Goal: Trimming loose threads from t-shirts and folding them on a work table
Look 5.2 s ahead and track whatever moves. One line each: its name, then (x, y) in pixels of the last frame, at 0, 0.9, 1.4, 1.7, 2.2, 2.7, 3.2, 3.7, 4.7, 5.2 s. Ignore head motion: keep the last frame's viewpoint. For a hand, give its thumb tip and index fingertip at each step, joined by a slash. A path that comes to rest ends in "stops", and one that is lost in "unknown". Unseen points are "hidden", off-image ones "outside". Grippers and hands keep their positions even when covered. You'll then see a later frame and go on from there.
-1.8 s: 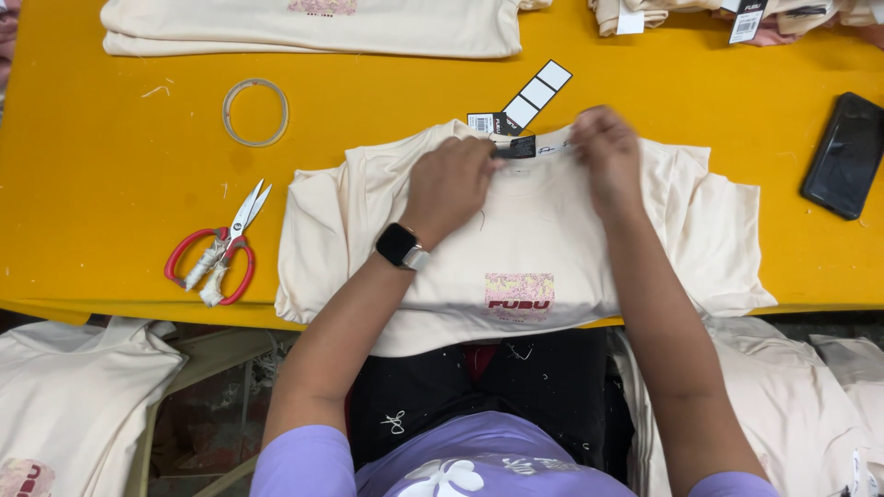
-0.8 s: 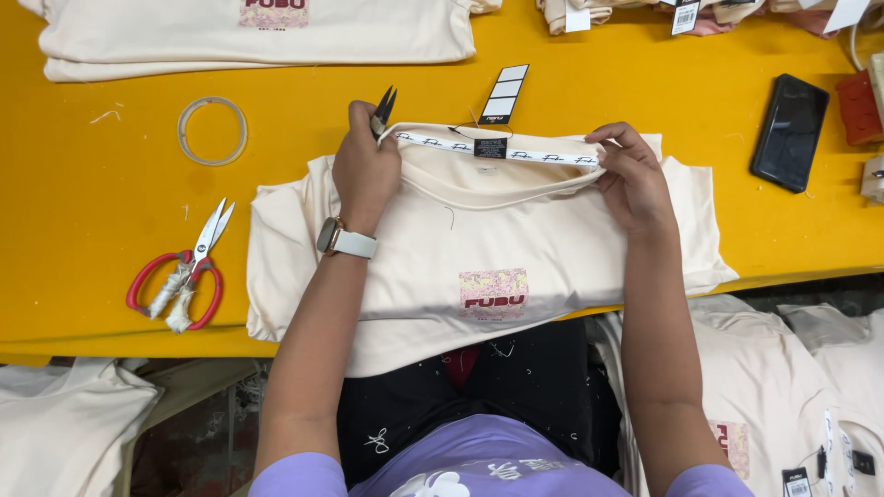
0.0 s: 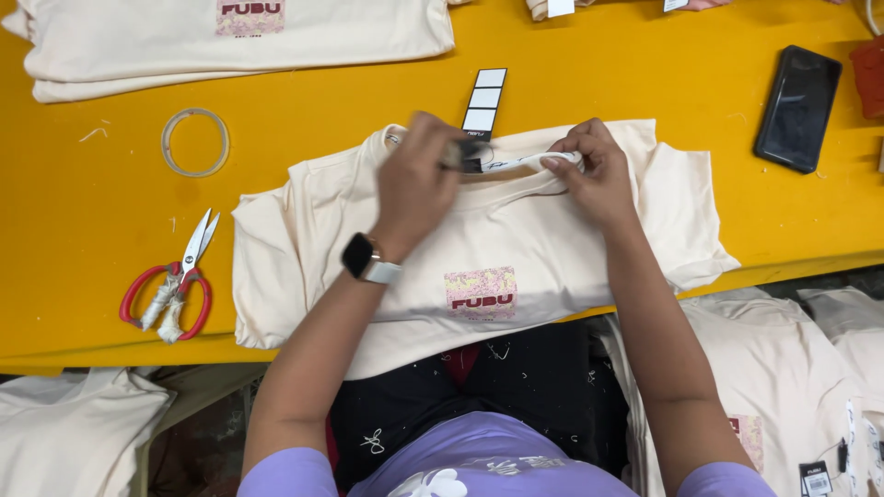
black thread snips: (461, 152) (554, 155) (549, 157) (504, 110) (523, 153) (531, 160) (516, 143) (530, 162) (330, 127) (329, 140)
left hand: (453, 161)/(464, 138) (527, 153)/(544, 146) (527, 156)/(537, 152) (499, 120)/(502, 107) (521, 161)/(517, 155) (526, 165)/(518, 158) (520, 142)/(509, 150) (526, 164)/(517, 158) (348, 163)/(341, 139) (364, 163)/(338, 137)
right hand: (548, 159)/(551, 153) (542, 170)/(548, 164) (539, 172)/(547, 168) (542, 167)/(546, 161) (552, 159)/(546, 160) (555, 152)/(556, 158) (537, 161)/(543, 157) (551, 150)/(554, 158) (577, 154)/(597, 128) (577, 155)/(593, 129)

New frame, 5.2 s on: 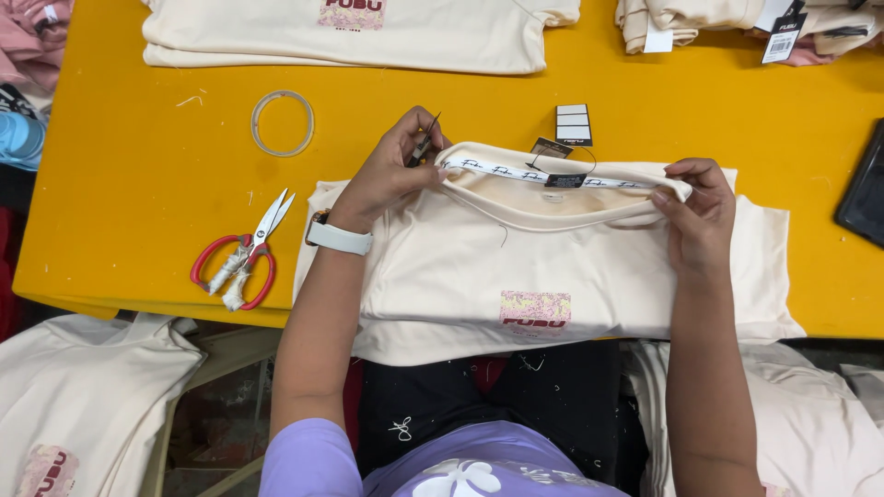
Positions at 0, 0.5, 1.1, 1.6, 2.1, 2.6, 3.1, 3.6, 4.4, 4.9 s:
black thread snips: (421, 145) (454, 161) (463, 175) (461, 163) (453, 163) (449, 155) (460, 181) (461, 178) (464, 181) (301, 97)
left hand: (450, 172)/(430, 144) (459, 184)/(459, 152) (469, 183)/(472, 170) (470, 174)/(467, 164) (471, 175)/(465, 169) (468, 173)/(456, 150) (457, 188)/(456, 174) (457, 181)/(457, 171) (458, 185)/(459, 177) (298, 121)/(294, 87)
right hand: (656, 195)/(677, 172) (489, 216)/(493, 189) (481, 187)/(491, 185) (478, 196)/(485, 195) (477, 201)/(483, 198) (481, 200)/(487, 197) (482, 200)/(485, 198) (483, 200)/(487, 197) (485, 199)/(488, 197) (486, 187)/(484, 181)

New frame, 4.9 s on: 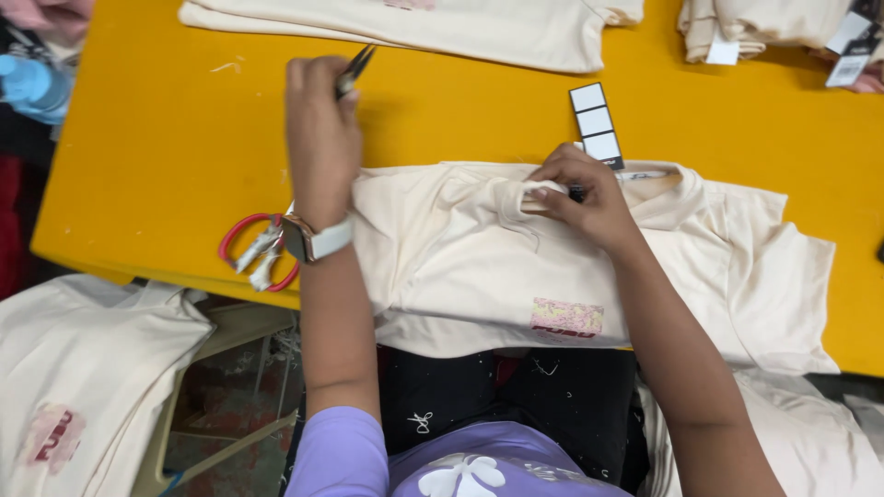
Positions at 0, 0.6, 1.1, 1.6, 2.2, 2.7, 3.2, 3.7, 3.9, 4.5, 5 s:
cream FUBU t-shirt: (573, 262) (560, 285) (579, 232) (589, 265) (622, 258) (619, 254) (618, 277) (603, 303) (607, 317) (606, 299) (608, 300)
black thread snips: (349, 76) (233, 147) stops
left hand: (345, 102)/(347, 66) (374, 236)/(341, 216) (379, 112)/(355, 108) (560, 240)/(588, 187) (577, 180)/(583, 166) (595, 204)/(595, 188) (536, 331)/(566, 314) (459, 354)/(463, 338) (441, 371)/(450, 325) (448, 378)/(437, 316) (462, 402)/(449, 329)
right hand: (534, 189)/(533, 183) (702, 228)/(701, 197) (414, 199)/(452, 107) (659, 133)/(650, 97) (574, 332)/(568, 333) (605, 278)/(594, 282) (571, 328)/(595, 308) (666, 356)/(639, 341) (680, 375)/(667, 363) (669, 352)/(640, 326) (657, 339)/(609, 306)

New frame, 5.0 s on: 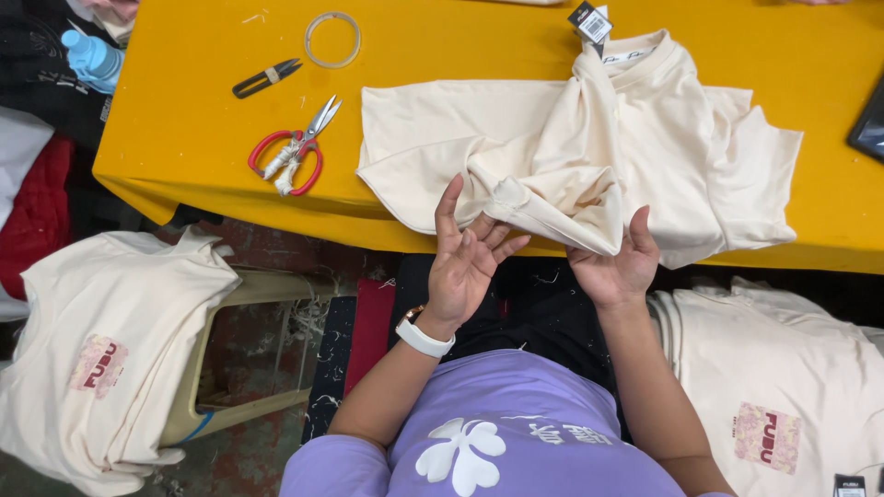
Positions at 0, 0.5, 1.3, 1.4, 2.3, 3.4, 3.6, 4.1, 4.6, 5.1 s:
cream FUBU t-shirt: (591, 155) (596, 165) (605, 154) (599, 160) (591, 145) (602, 126) (600, 133) (597, 125) stops
red-handled scissors: (300, 146) (300, 146) (300, 146) (300, 146) (294, 124) (488, 158) (437, 154) (471, 184) (464, 168) (500, 156)
left hand: (467, 232)/(454, 178) (494, 246)/(510, 219) (529, 269)/(548, 251) (550, 265)/(571, 254) (293, 149)/(274, 141) (529, 149)/(514, 138) (484, 155)/(471, 139) (458, 196)/(466, 161) (471, 182)/(468, 171) (516, 170)/(505, 148)
right hand: (645, 211)/(600, 190) (720, 211)/(683, 248) (650, 214)/(595, 165) (648, 166)/(624, 160) (570, 174)/(605, 146) (530, 164)/(560, 142) (541, 161)/(565, 138) (538, 160)/(572, 126) (537, 164)/(571, 130) (541, 159)/(560, 137)

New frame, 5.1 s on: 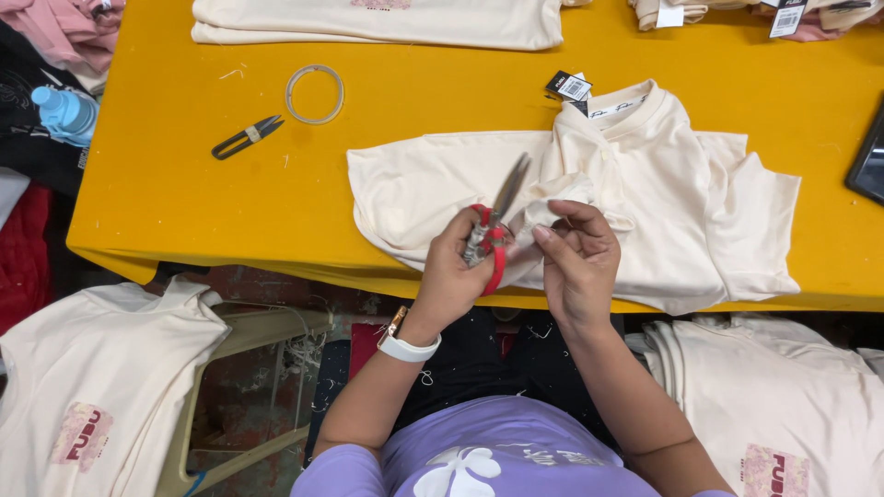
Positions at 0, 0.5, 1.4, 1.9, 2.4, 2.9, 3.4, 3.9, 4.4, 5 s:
red-handled scissors: (493, 228) (456, 212) (451, 252) (455, 255) (473, 235) (463, 224) (433, 221) (441, 255) (435, 241) (447, 288)
left hand: (510, 247)/(497, 226) (506, 223)/(481, 205) (439, 276)/(444, 245) (440, 284)/(445, 263) (489, 248)/(492, 225) (474, 237)/(477, 221) (466, 238)/(457, 216) (429, 278)/(435, 251) (476, 250)/(457, 244) (478, 295)/(465, 293)
right hand: (536, 231)/(554, 208) (528, 234)/(542, 206) (527, 236)/(544, 197) (520, 237)/(544, 196) (511, 241)/(532, 197) (509, 246)/(529, 205) (510, 242)/(525, 202) (509, 242)/(533, 195) (509, 257)/(534, 193) (531, 268)/(547, 234)

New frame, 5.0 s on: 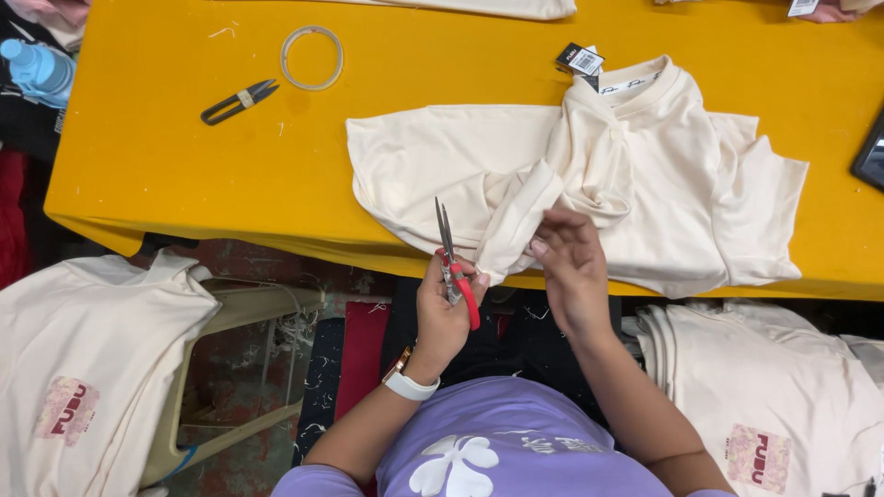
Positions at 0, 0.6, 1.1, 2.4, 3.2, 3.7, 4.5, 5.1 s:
red-handled scissors: (452, 265) (482, 308) (493, 302) (506, 299) (506, 302) (509, 302) (514, 301) (503, 296)
left hand: (480, 275)/(468, 272) (471, 342)/(470, 316) (479, 335)/(485, 303) (488, 335)/(493, 307) (491, 338)/(494, 310) (493, 339)/(496, 310) (499, 338)/(503, 308) (499, 337)/(505, 309)
right hand: (536, 248)/(554, 213) (527, 273)/(553, 221) (530, 278)/(563, 224) (546, 271)/(563, 234) (549, 268)/(570, 230) (556, 267)/(572, 239) (559, 271)/(586, 228) (553, 275)/(584, 226)

